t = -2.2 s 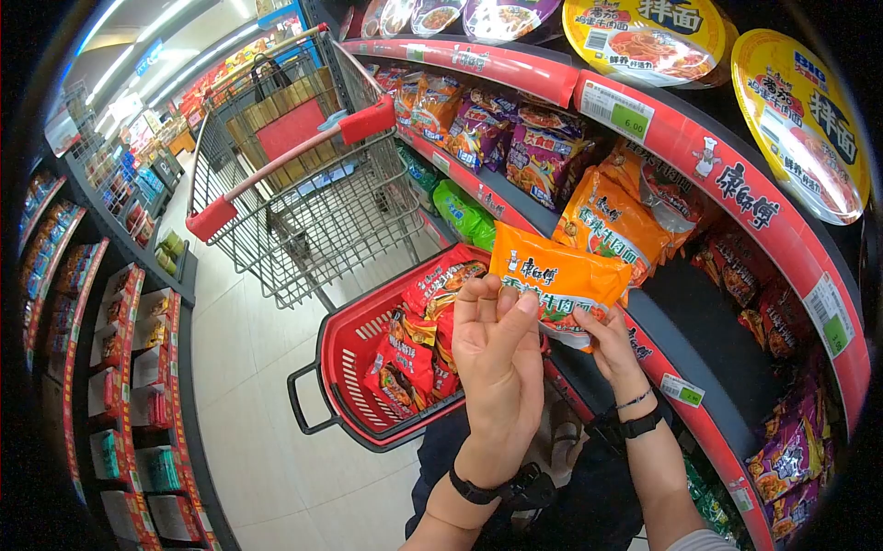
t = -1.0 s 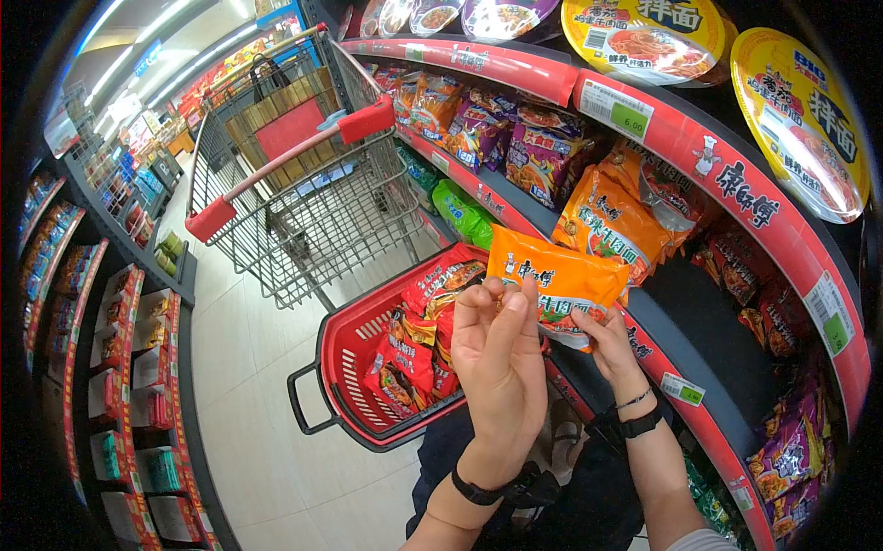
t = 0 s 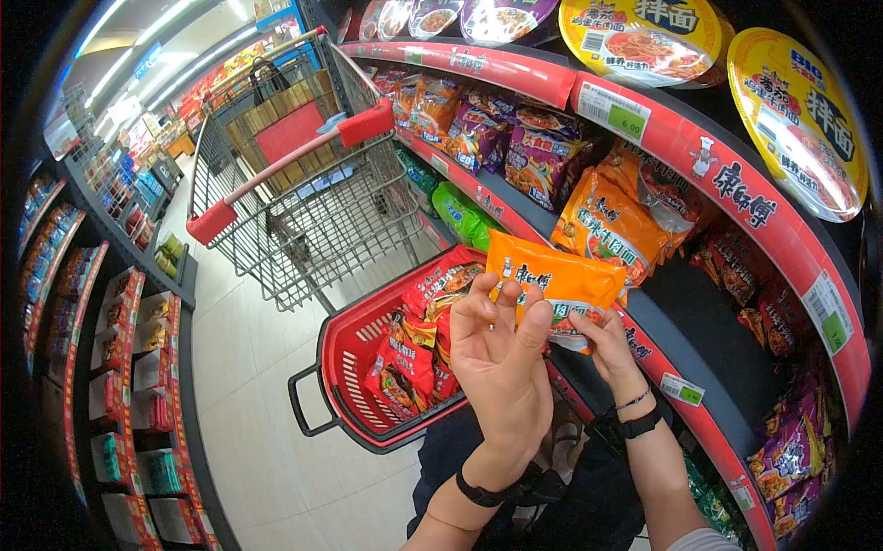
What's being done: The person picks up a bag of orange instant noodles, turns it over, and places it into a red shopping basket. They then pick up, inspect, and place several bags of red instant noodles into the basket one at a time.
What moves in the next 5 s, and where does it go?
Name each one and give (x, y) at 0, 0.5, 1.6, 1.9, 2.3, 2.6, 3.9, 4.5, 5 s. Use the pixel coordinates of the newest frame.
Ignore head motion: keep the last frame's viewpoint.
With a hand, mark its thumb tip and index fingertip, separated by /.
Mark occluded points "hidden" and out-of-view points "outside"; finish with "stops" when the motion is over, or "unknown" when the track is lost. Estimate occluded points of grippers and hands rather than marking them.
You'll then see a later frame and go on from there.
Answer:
orange instant noodle bag: (558, 287) (559, 284) (582, 190) (628, 187) (645, 172) (664, 167) (641, 157) (643, 158) (646, 182)
left hand: (540, 307)/(497, 303) (497, 284)/(496, 277) (596, 223)/(564, 198) (638, 207)/(590, 182) (663, 193)/(629, 163) (667, 198)/(639, 160) (626, 208)/(590, 183) (609, 205)/(581, 179) (586, 207)/(561, 185)

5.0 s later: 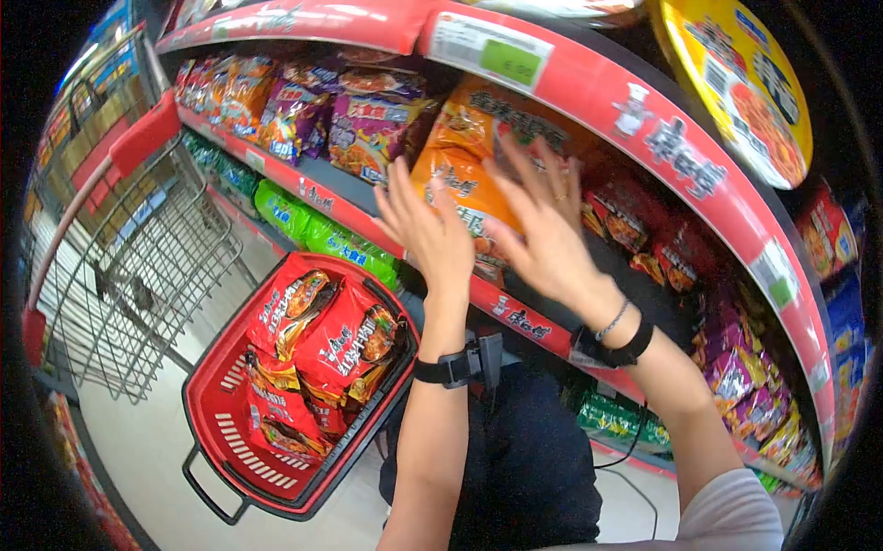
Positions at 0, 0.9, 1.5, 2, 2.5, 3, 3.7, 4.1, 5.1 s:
red instant noodle bag: (348, 342) (348, 342) (351, 345) (353, 368) (399, 372) (441, 368) (639, 251) (628, 237) (639, 233)
left hand: (442, 182)/(405, 160) (427, 377)/(388, 357) (366, 375)/(334, 386) (330, 370)/(333, 367) (355, 406)/(353, 375) (356, 400)/(382, 371) (622, 303)/(620, 276) (626, 296)/(627, 257) (347, 326)/(290, 330)
right hand: (492, 223)/(495, 164) (450, 430)/(444, 395) (398, 386)/(404, 348) (432, 359)/(434, 332) (482, 360)/(455, 348) (537, 349)/(506, 339) (678, 274)/(673, 267) (650, 260)/(653, 250) (483, 412)/(475, 365)

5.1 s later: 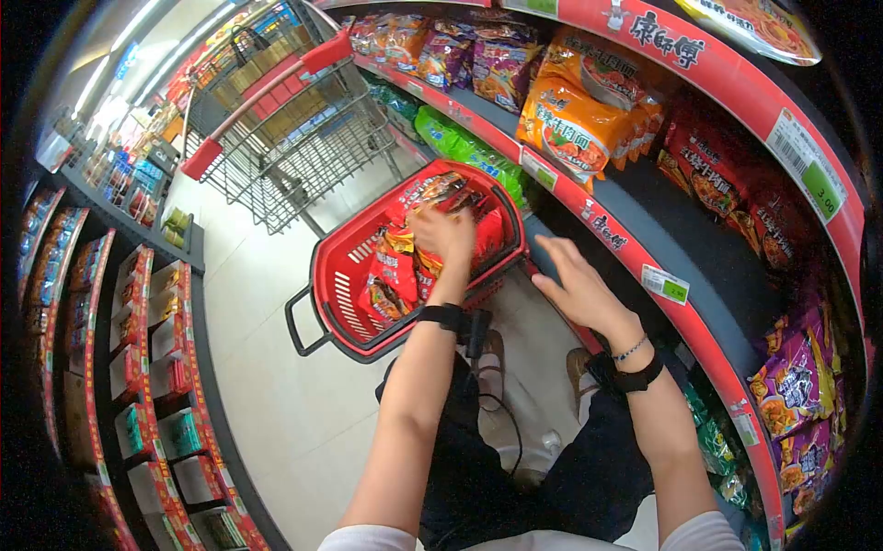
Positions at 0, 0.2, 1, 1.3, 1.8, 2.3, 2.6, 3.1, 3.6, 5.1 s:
red instant noodle bag: hidden (399, 276) (584, 224) (600, 213) (648, 197) (704, 174) (700, 168) stops
red instant noodle bag: hidden hidden hidden hidden hidden hidden hidden hidden (427, 258) (583, 226)
left hand: (463, 209)/(418, 201) (421, 253)/(377, 247) (532, 265)/(572, 263) (536, 237)/(544, 212) (601, 207)/(582, 173) (698, 227)/(694, 207) (694, 221)/(687, 197) (593, 202)/(586, 178) (436, 271)/(443, 256) (500, 188)/(506, 176)
right hand: (539, 281)/(543, 237) (533, 297)/(534, 253) (687, 206)/(612, 188) (690, 217)/(644, 192) (689, 233)/(702, 199) (713, 203)/(729, 198) (719, 210)/(739, 205) (625, 217)/(638, 191) (491, 245)/(499, 225) (645, 216)/(640, 203)

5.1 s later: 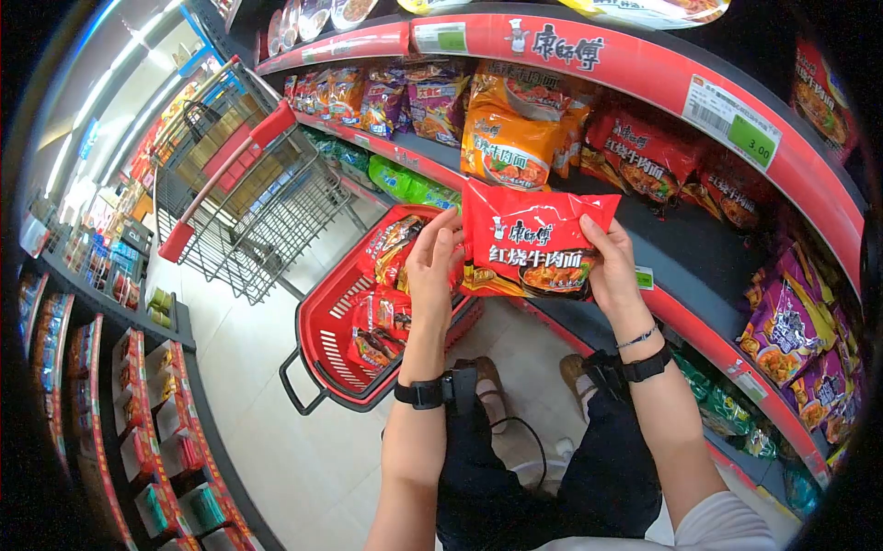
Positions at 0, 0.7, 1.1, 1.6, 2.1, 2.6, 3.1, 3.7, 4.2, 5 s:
red instant noodle bag: (533, 242) (586, 213) (641, 166) (634, 159) (628, 162) (628, 162) (628, 162) (628, 162) hidden hidden
red instant noodle bag: (449, 273) (449, 273) (449, 273) (449, 273) (449, 273) (449, 273) (419, 276) (454, 280) (644, 177) (627, 163)
left hand: (447, 226)/(452, 212) (505, 191)/(501, 179) (629, 217)/(621, 193) (628, 218)/(621, 190) (510, 235)/(494, 213) (434, 288)/(421, 294) (393, 258)/(390, 256) (389, 249)/(400, 243) (584, 242)/(577, 209) (636, 246)/(626, 205)
right hand: (588, 218)/(581, 207) (626, 234)/(638, 199) (655, 194)/(672, 180) (656, 202)/(677, 191) (540, 233)/(542, 212) (434, 318)/(437, 299) (466, 284)/(472, 260) (495, 293)/(485, 270) (659, 217)/(665, 202) (643, 199)/(671, 185)

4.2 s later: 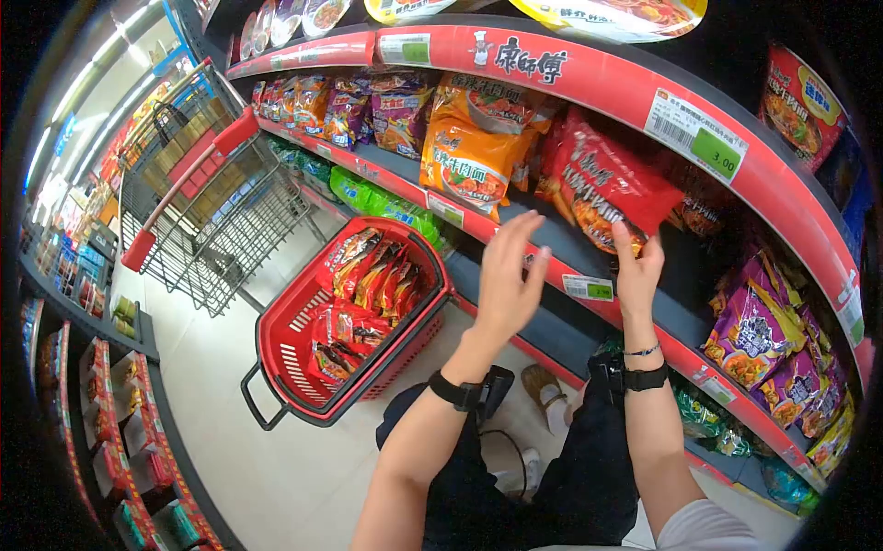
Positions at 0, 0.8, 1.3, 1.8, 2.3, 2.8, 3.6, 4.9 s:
red instant noodle bag: (604, 186) (588, 172) (584, 176) stops
red instant noodle bag: hidden hidden hidden hidden (359, 304) (341, 261) (547, 167) (572, 194)
left hand: (542, 250)/(535, 218) (596, 254)/(585, 213) (599, 249)/(581, 209) (553, 251)/(544, 220) (347, 289)/(325, 289) (322, 275)/(321, 267) (428, 233)/(417, 209) (554, 258)/(557, 215)
right hand: (619, 225)/(626, 210) (604, 207)/(632, 194) (610, 211)/(633, 194) (592, 216)/(616, 194) (386, 318)/(387, 295) (391, 302)/(395, 279) (552, 230)/(580, 202) (609, 228)/(619, 225)

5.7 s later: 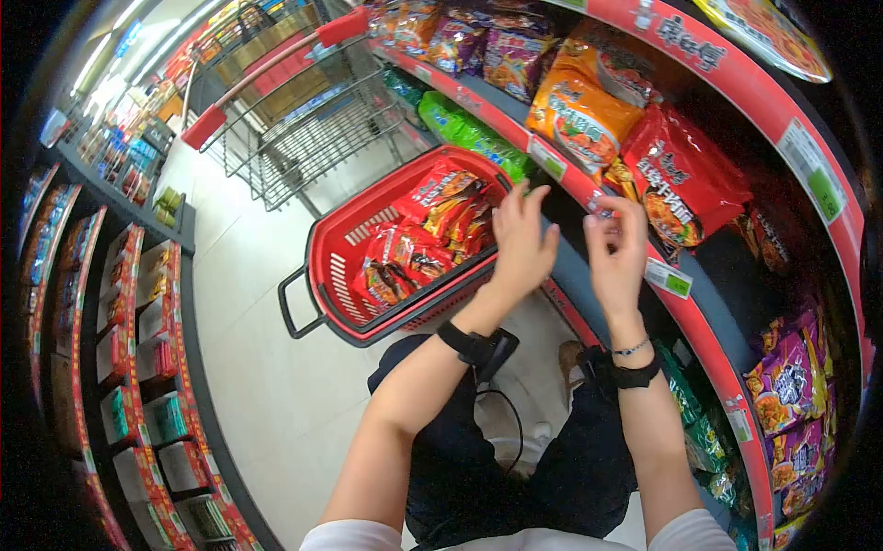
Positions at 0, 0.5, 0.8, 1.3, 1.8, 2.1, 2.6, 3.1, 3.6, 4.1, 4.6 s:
red instant noodle bag: hidden (444, 223) (437, 197) (476, 171) (741, 211) (802, 279) (787, 265) (774, 249) (780, 246) stops
left hand: (552, 228)/(541, 187) (433, 223)/(437, 229) (431, 205)/(433, 205) (407, 199)/(430, 170) (629, 222)/(627, 174) (738, 322)/(759, 275) (750, 289)/(774, 254) (750, 294)/(773, 259) (753, 286)/(769, 260) (580, 237)/(578, 205) (489, 274)/(472, 246)
right hand: (591, 218)/(602, 202) (445, 282)/(453, 263) (458, 265)/(467, 247) (542, 199)/(542, 183) (730, 270)/(759, 255) (787, 321)/(808, 321) (783, 279)/(800, 277) (777, 264)/(798, 267) (778, 263)/(790, 259) (657, 234)/(659, 215) (532, 285)/(534, 256)

